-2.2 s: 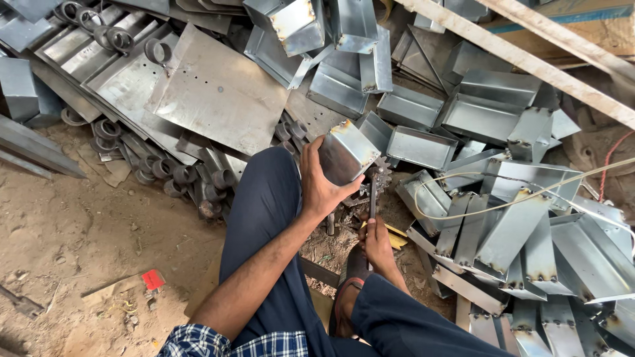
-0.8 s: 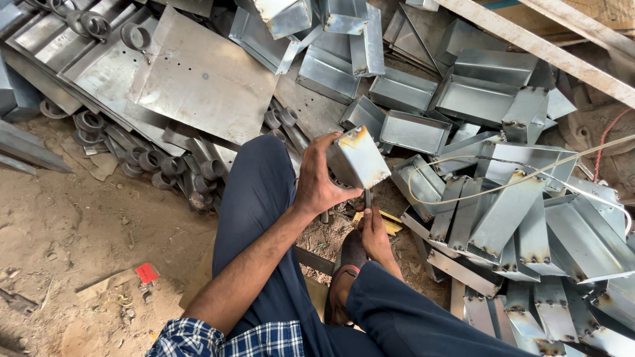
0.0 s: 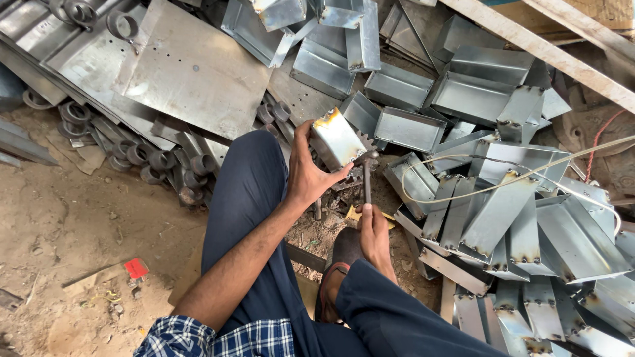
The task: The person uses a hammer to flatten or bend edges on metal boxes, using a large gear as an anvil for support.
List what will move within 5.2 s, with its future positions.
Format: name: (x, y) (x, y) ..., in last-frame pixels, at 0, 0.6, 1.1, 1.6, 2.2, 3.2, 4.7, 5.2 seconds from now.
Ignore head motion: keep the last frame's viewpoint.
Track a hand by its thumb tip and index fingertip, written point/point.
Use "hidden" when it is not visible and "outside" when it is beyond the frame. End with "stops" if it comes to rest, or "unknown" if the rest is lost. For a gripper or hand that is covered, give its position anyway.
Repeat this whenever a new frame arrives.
welded sheet-metal box: (335, 141) (339, 138) (339, 135) (336, 152) (334, 173) (338, 175) (348, 128) (351, 127)
hammer: (367, 183) (470, 196) (413, 185) (442, 188) (415, 175) (390, 162) (389, 166) (386, 166)
left hand: (350, 165)/(312, 121) (350, 169)/(316, 116) (347, 165)/(315, 112) (342, 167)/(312, 126) (335, 164)/(325, 154) (340, 166)/(323, 165) (356, 160)/(326, 109) (357, 159)/(329, 108)
right hand: (369, 207)/(357, 214) (435, 235)/(419, 232) (412, 221)/(404, 236) (438, 229)/(420, 224) (408, 216)/(421, 197) (398, 202)/(399, 174) (397, 211)/(398, 185) (408, 211)/(417, 189)

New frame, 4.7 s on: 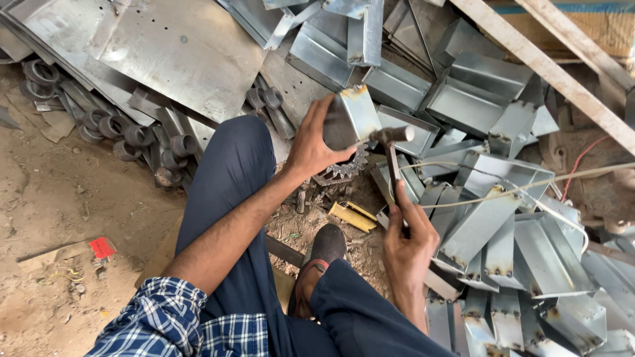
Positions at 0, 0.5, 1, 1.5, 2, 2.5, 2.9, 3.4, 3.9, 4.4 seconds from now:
welded sheet-metal box: (351, 118) (354, 117) (346, 151) (332, 179) (330, 178) (330, 176) (330, 175) (347, 151) (358, 120) (356, 125)
hammer: (392, 162) (389, 162) (416, 188) (394, 172) (404, 159) (389, 150) (384, 176) (401, 225) (404, 225) (418, 176)
left hand: (356, 151)/(332, 95) (357, 150)/(334, 95) (347, 168)/(324, 120) (336, 169)/(316, 157) (332, 166)/(317, 159) (333, 165)/(318, 157) (333, 162)/(319, 156) (344, 142)/(341, 139) (359, 156)/(338, 99) (355, 158)/(343, 97)
right hand: (394, 209)/(399, 183) (406, 209)/(418, 188) (411, 229)/(424, 206) (398, 212)/(407, 187) (404, 202)/(410, 181) (390, 195)/(393, 169) (381, 207)/(388, 183) (389, 252)/(406, 237) (398, 256)/(403, 243) (417, 219)/(426, 190)

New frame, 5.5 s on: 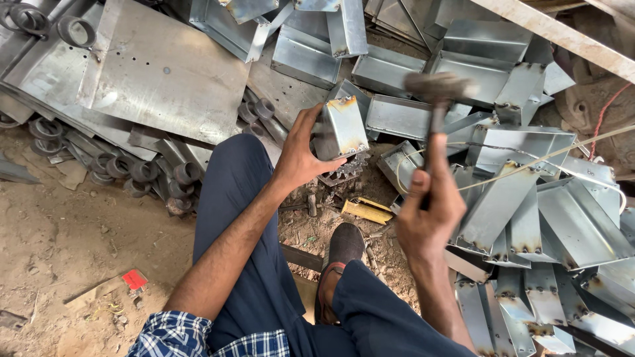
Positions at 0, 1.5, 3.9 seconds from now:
hammer: (437, 119) (359, 171) (366, 194)
right hand: (426, 167)/(448, 134) (360, 191)/(366, 166) unknown

